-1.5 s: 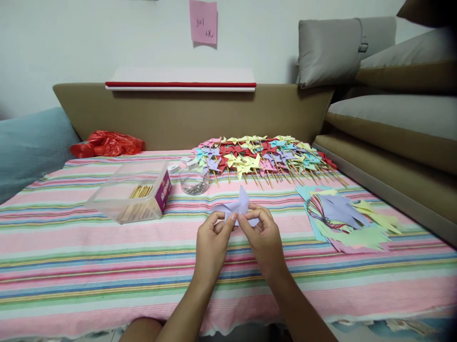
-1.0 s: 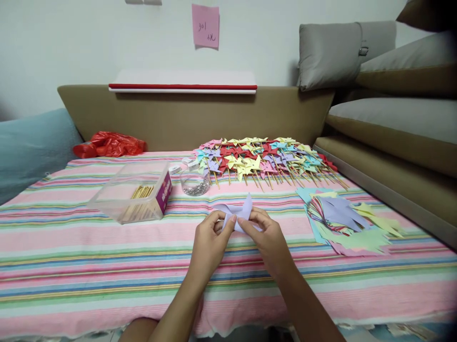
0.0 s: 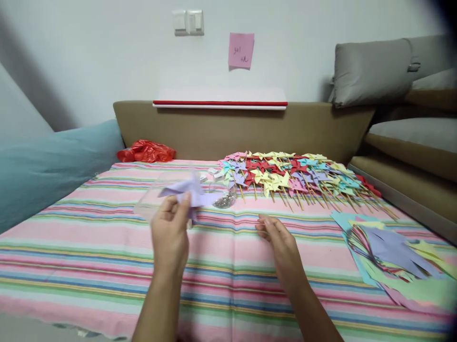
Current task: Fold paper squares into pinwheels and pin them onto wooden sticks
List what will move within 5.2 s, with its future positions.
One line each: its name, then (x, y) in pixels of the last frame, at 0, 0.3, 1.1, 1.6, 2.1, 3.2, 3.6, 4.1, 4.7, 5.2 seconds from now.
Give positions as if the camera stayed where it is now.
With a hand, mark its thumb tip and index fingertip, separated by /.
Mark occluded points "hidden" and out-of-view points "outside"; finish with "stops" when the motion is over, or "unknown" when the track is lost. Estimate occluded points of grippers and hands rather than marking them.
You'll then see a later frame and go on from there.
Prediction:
purple paper pinwheel: (190, 195) (125, 201) (138, 201) (138, 201) (140, 200) (201, 195) (239, 205) (239, 207) (245, 210) (265, 229)
left hand: (191, 197)/(188, 202) (129, 201)/(125, 198) (134, 201)/(134, 203) (134, 199)/(135, 200) (137, 199)/(137, 202) (202, 195)/(202, 197) (241, 207)/(236, 212) (242, 209)/(233, 215) (247, 212)/(239, 219) (267, 231)/(261, 241)
right hand: (266, 221)/(259, 221) (233, 193)/(229, 193) (220, 202)/(222, 199) (221, 202)/(223, 199) (220, 201)/(221, 198) (278, 235)/(283, 240) (287, 240)/(284, 232) (292, 255)/(286, 255) (292, 253)/(282, 256) (287, 238)/(285, 236)

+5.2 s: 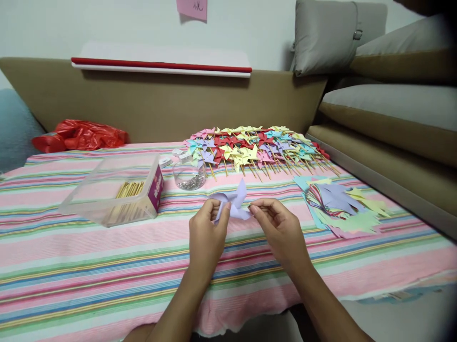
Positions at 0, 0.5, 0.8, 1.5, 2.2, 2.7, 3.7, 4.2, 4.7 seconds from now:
purple paper pinwheel: (231, 203) (246, 207) (246, 207) (248, 209) (250, 209) (250, 214) (252, 202) (268, 197) (272, 200)
small metal pin: (247, 207) (246, 213) (247, 213) (249, 211) hidden hidden hidden (268, 198) (272, 201)
left hand: (233, 206)/(227, 216) (246, 210)/(238, 221) (246, 210)/(239, 220) (246, 214)/(242, 218) (247, 216)/(242, 220) (246, 216)/(245, 214) (225, 202)/(218, 193) (147, 183)/(139, 186) (153, 192)/(141, 193)
right hand: (253, 207)/(251, 206) (253, 213)/(248, 215) (253, 214)/(250, 214) (253, 213)/(256, 210) (255, 212)/(262, 195) (253, 214)/(252, 207) (255, 204)/(249, 199) (274, 196)/(264, 189) (278, 199)/(267, 193)

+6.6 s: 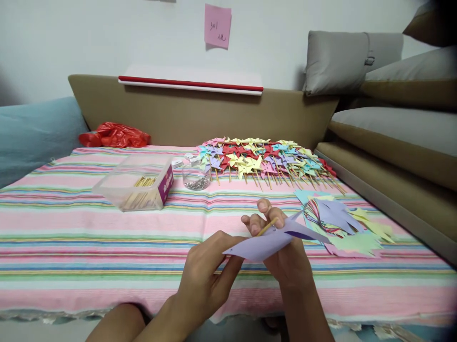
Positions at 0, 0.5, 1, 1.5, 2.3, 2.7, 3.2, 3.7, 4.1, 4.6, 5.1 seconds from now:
wooden stick: (263, 231) (262, 229) (262, 228) (261, 226) (226, 229) (218, 225) (207, 234) (253, 227) (263, 229) stops
left hand: (238, 252)/(252, 246) (239, 253)/(252, 248) (239, 253)/(249, 260) (240, 254)/(246, 273) (221, 229)/(234, 233) (217, 223)/(223, 228) (220, 237)/(217, 224) (238, 261)/(252, 241) (242, 260)/(254, 249) (238, 260)/(251, 237) (239, 262)/(253, 234)
right hand: (284, 225)/(280, 231) (278, 225)/(272, 229) (279, 226)/(272, 230) (274, 220)/(271, 229) (281, 224)/(277, 230) (284, 228)/(277, 233) (278, 229)/(274, 234) (275, 230)/(271, 235) (281, 225)/(278, 230) (277, 223)/(271, 232) (278, 222)/(269, 231)

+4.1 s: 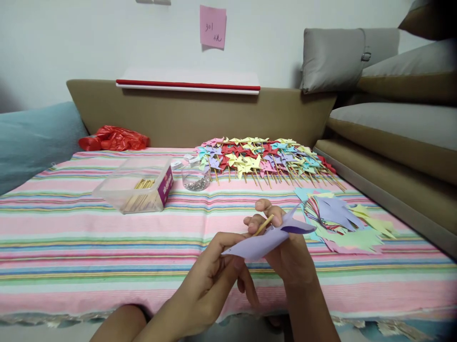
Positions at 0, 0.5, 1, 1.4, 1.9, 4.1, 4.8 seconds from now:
left hand: (241, 259)/(253, 248) (237, 259)/(249, 236) (238, 261)/(251, 233) (236, 265)/(256, 240) (230, 267)/(256, 239) unknown
right hand: (278, 224)/(275, 228) (274, 221)/(269, 230) (275, 221)/(267, 230) (275, 222)/(268, 229) (269, 224)/(265, 227) (248, 166)/(253, 165) (335, 229)/(336, 213)

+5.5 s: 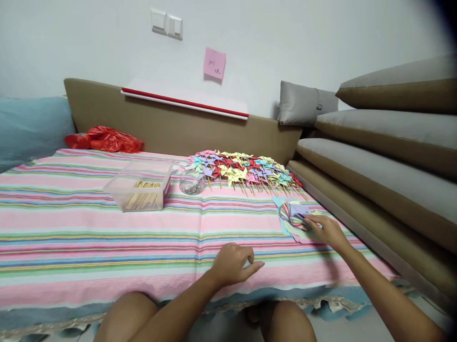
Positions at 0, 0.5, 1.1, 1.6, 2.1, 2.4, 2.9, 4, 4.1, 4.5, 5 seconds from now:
purple slit paper square: (301, 211) (320, 195) (204, 203) (210, 206) (208, 203) (209, 200) (211, 202) (222, 201) (219, 203) (207, 201) (208, 201)
left hand: (261, 265)/(252, 265) (257, 260)/(253, 256) (196, 202)/(198, 203) (208, 206)/(211, 206) (209, 206)/(208, 203) (210, 207)/(211, 207) (214, 210)/(215, 208) (220, 211)/(216, 209) (219, 209)/(217, 209) (207, 203)/(205, 210) (207, 204)/(204, 214)
right hand: (307, 219)/(302, 217) (333, 192)/(331, 187) (214, 199)/(213, 202) (221, 202)/(224, 195) (213, 224)/(211, 219) (216, 212)/(214, 212) (215, 211)/(219, 210) (222, 201)/(219, 202) (220, 202)/(216, 202) (225, 207)/(231, 193) (214, 216)/(212, 217)

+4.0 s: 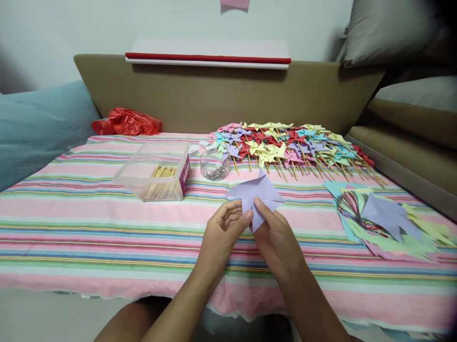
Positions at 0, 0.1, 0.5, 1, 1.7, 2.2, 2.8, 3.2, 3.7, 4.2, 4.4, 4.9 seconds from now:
purple slit paper square: (255, 198) (251, 201) (233, 198) (235, 197) (242, 199) (243, 200) (249, 213) (249, 216) (250, 201) (230, 199) (227, 198) (239, 202)
left hand: (253, 212)/(246, 205) (251, 208)/(247, 206) (232, 199)/(229, 208) (233, 202)/(228, 213) (241, 205)/(234, 216) (246, 208)/(237, 212) (247, 216)/(240, 222) (246, 217)/(243, 216) (250, 210)/(247, 208) (229, 199)/(229, 204) (226, 198)/(226, 202) (239, 204)/(231, 223)
right hand: (255, 197)/(249, 195) (252, 200)/(246, 196) (260, 205)/(268, 183) (243, 219)/(241, 219) (248, 210)/(251, 213) (248, 211)/(252, 215) (251, 214)/(246, 209) (247, 215)/(245, 216) (251, 204)/(247, 198) (255, 207)/(264, 187) (241, 220)/(238, 204) (247, 208)/(246, 210)

